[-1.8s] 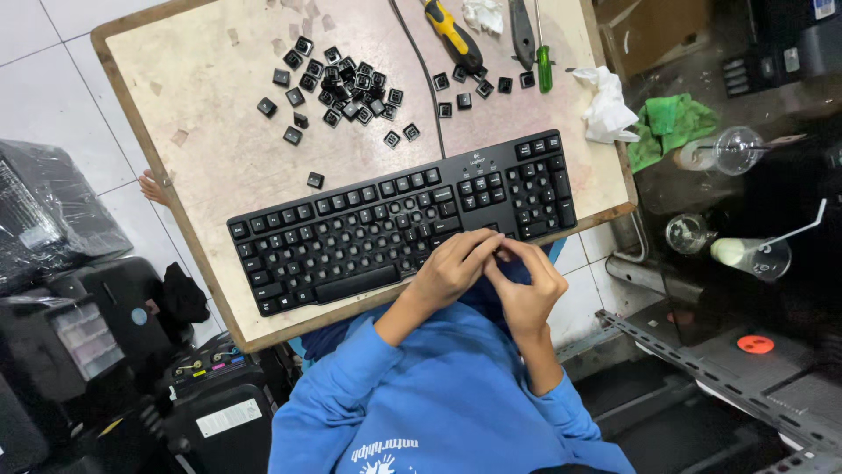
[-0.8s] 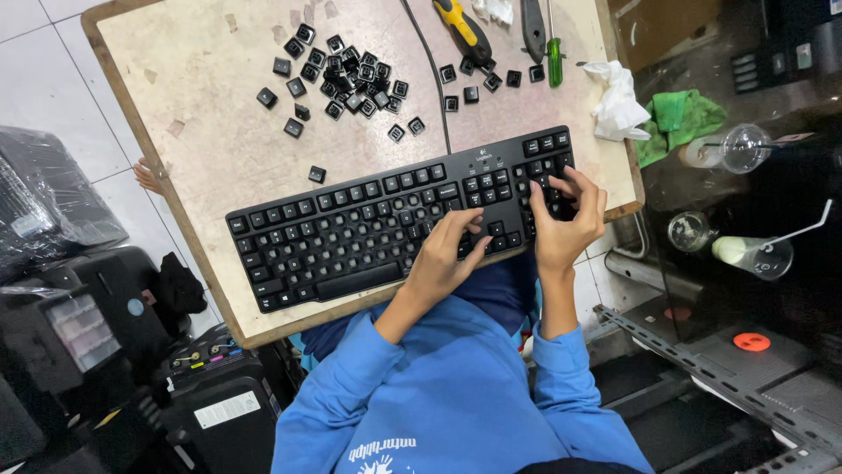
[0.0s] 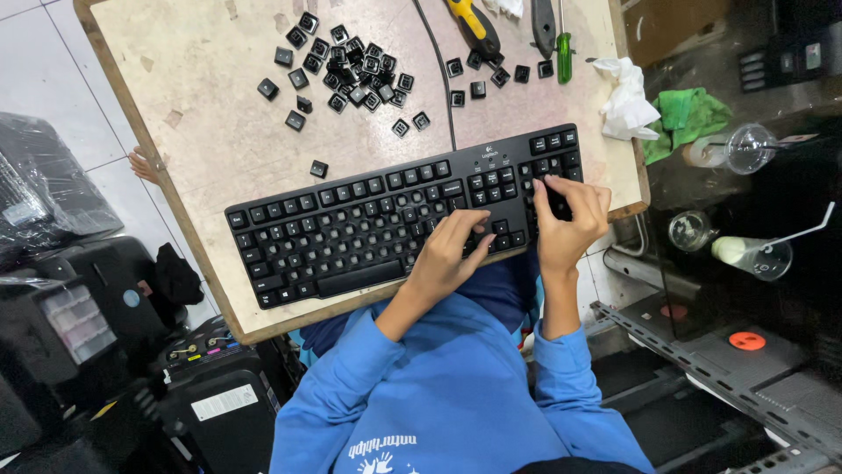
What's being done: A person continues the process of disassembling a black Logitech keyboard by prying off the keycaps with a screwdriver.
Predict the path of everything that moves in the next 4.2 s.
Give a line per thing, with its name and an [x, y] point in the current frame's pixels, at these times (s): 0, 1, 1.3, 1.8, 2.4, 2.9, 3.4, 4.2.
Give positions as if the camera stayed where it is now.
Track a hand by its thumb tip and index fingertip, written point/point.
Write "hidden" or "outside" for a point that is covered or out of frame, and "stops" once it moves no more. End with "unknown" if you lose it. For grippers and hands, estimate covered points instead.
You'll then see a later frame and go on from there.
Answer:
yellow and black screwdriver: [470, 20] [470, 20] [470, 20] [470, 20] [471, 3] stops
left hand: [490, 235]/[491, 215] [491, 234]/[494, 218] [487, 252]/[490, 245] [363, 252]/[368, 249] [351, 249]/[352, 246] stops
right hand: [536, 178]/[546, 180] [588, 186]/[572, 197] [587, 157]/[583, 163] [520, 98]/[517, 78] [503, 36]/[500, 19] [477, 63]/[478, 52] [480, 50]/[478, 41] [495, 57]/[498, 48]

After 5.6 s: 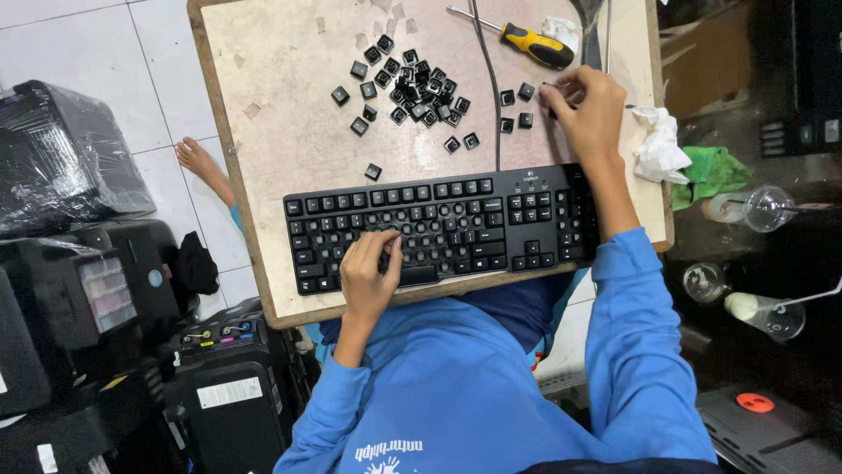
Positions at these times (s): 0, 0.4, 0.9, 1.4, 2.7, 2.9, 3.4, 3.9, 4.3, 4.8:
yellow and black screwdriver: [531, 43] [531, 43] [531, 43] [531, 43] [531, 43] [531, 43] [525, 35] [588, 53] [376, 262] [365, 262]
black keycap: [547, 90] [603, 97] [590, 191] [595, 192] [301, 219] [333, 196] [406, 154] stops
left hand: [397, 241]/[398, 239] [396, 239]/[398, 238] [396, 235]/[401, 233] [396, 236]/[401, 233] [274, 244]/[279, 230] [297, 234]/[282, 226] [297, 224]/[287, 223] [282, 228]/[280, 222] [291, 234]/[280, 217] [290, 236]/[284, 217]
right hand: [543, 87]/[557, 88] [593, 106]/[606, 90] [594, 193]/[588, 186] [596, 198]/[596, 185] [300, 229]/[293, 214] [329, 205]/[327, 189] [505, 46]/[511, 29] [566, 82]/[584, 62] [368, 273]/[361, 249] [359, 269]/[351, 246]

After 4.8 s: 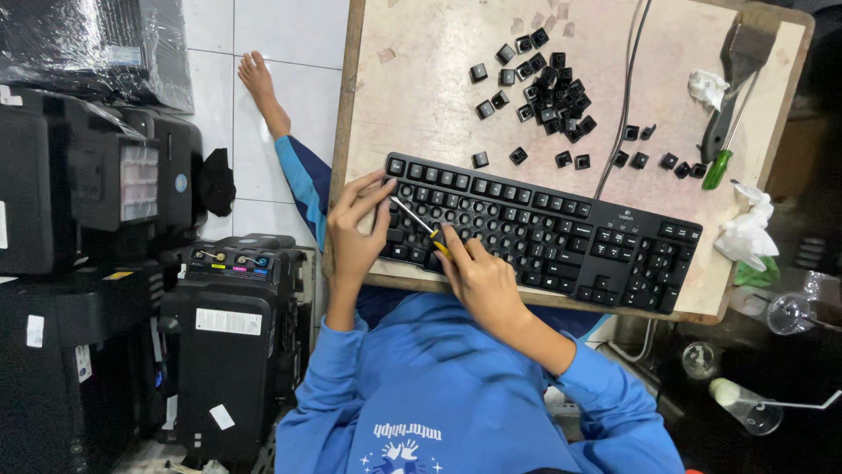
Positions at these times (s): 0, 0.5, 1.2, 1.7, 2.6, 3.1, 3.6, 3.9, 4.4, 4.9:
yellow and black screwdriver: [445, 246] [460, 244] [659, 196] stops
black keycap: [392, 187] [391, 189] [428, 198] [597, 294] [680, 283] [674, 281] [666, 278] hidden hidden hidden
left hand: [389, 197]/[395, 178] [399, 190]/[390, 180] [434, 205]/[431, 190] [588, 308]/[598, 285] [621, 288]/[622, 267] [616, 283]/[618, 266] [576, 253]/[579, 241] [500, 163]/[500, 152] [437, 147]/[432, 135] [362, 155]/[363, 157]
right hand: [442, 252]/[443, 227] [457, 252]/[457, 229] [657, 205]/[652, 182] [599, 309]/[603, 303] [678, 293]/[681, 284] [676, 292]/[668, 290] [656, 296]/[649, 295] [662, 293]/[655, 291] [707, 234]/[707, 236] [680, 145]/[678, 144]

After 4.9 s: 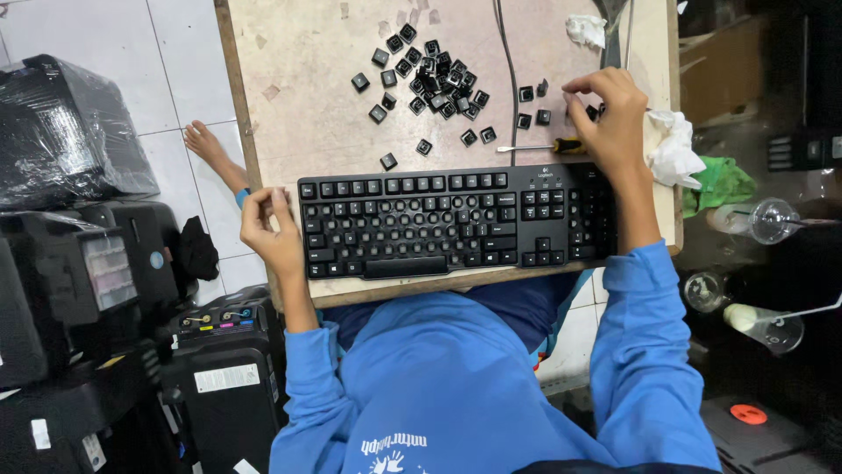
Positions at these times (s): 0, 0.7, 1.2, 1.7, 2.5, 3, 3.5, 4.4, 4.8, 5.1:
black keycap: [378, 113] [378, 113] [378, 113] [378, 113] [378, 113] [378, 113] [373, 115] [336, 182] [319, 213] [317, 211]
right hand: [570, 95]/[567, 94] [412, 134]/[404, 134] [379, 165]/[369, 161] [386, 162]/[373, 155] [397, 153]/[391, 148] [456, 106]/[453, 100] [367, 125]/[366, 111] [327, 191]/[318, 176] [319, 214]/[307, 207] [313, 213]/[314, 217]

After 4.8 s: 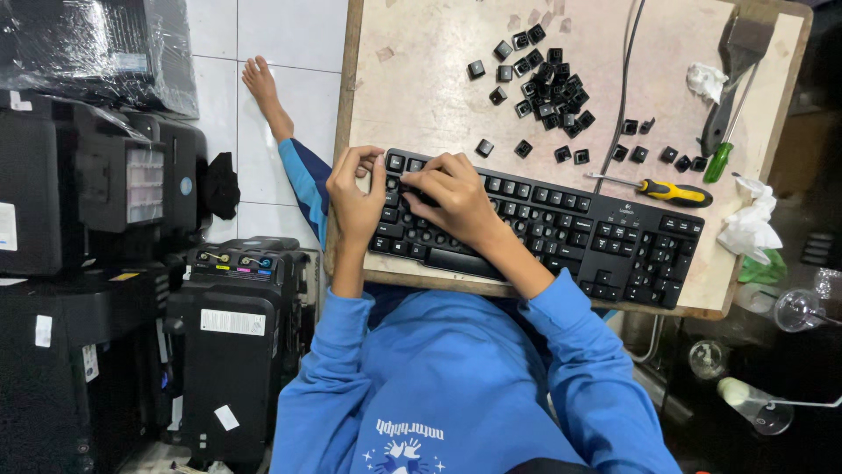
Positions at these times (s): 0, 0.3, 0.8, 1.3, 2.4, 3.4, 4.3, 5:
right hand: [408, 187]/[403, 178] [407, 185]/[407, 190] [405, 193]/[417, 203] [409, 190]/[417, 198] [540, 64]/[535, 58] [681, 173]/[692, 163] [716, 161]/[717, 151] [702, 166]/[702, 157]

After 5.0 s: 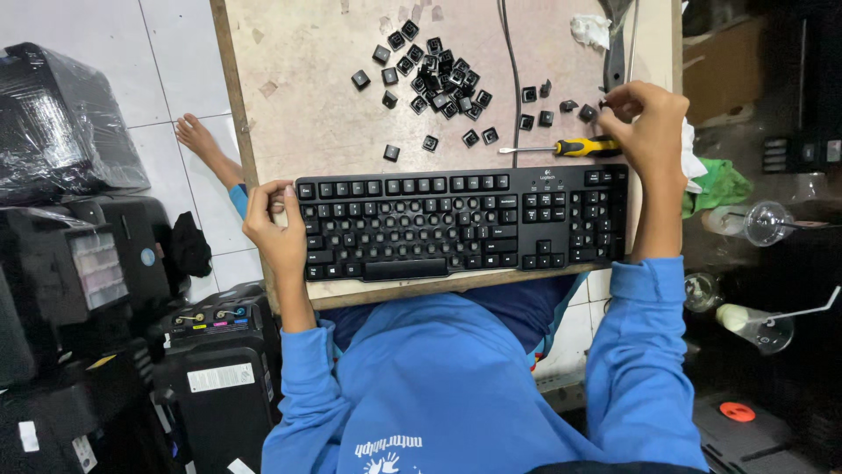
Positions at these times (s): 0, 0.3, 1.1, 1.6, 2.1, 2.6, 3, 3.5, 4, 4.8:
black keycap: [529, 93] [529, 93] [531, 88] [535, 78] [535, 78] [535, 78] [539, 77] [541, 129] [503, 163] [439, 221]
black keycap: [605, 105] [590, 92] hidden hidden hidden hidden hidden [580, 95] stops
left hand: [284, 189]/[290, 188] [284, 188]/[290, 188] [284, 188]/[292, 187] [284, 188]/[291, 188] [286, 188]/[291, 186] [284, 188]/[291, 187] [284, 188]/[292, 188] [286, 187]/[289, 185] [285, 188]/[289, 187] [416, 234]/[415, 216]
right hand: [608, 114]/[605, 106] [600, 93]/[590, 87] [528, 97]/[531, 80] [544, 70]/[539, 65] [530, 123]/[532, 115] [536, 97]/[534, 89] [531, 82]/[534, 77] [553, 123]/[554, 125] [504, 171]/[511, 151] [455, 220]/[447, 197]

